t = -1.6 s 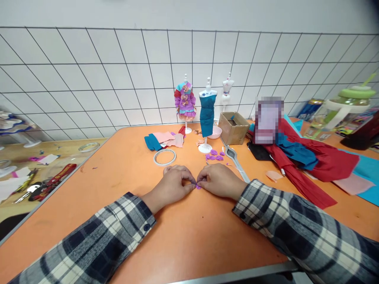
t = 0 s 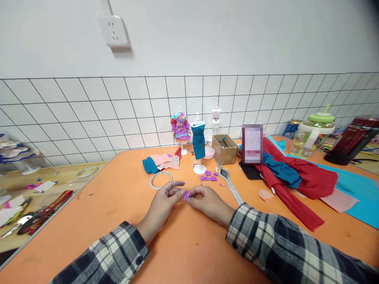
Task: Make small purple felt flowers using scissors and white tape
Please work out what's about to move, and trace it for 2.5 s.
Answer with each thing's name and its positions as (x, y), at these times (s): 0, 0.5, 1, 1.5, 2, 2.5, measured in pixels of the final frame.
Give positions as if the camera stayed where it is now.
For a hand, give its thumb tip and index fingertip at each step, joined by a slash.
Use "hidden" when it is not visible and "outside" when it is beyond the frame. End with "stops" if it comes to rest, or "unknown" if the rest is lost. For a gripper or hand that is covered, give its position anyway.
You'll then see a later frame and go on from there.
left hand: (186, 191)/(184, 185) (185, 189)/(184, 184) (189, 194)/(183, 182) (191, 196)/(190, 200) (190, 196)/(191, 194) (190, 196)/(189, 199)
right hand: (186, 197)/(188, 200) (189, 195)/(190, 196) (192, 192)/(191, 192) (192, 194)/(192, 195) (193, 194)/(192, 196) (193, 197)/(191, 198)

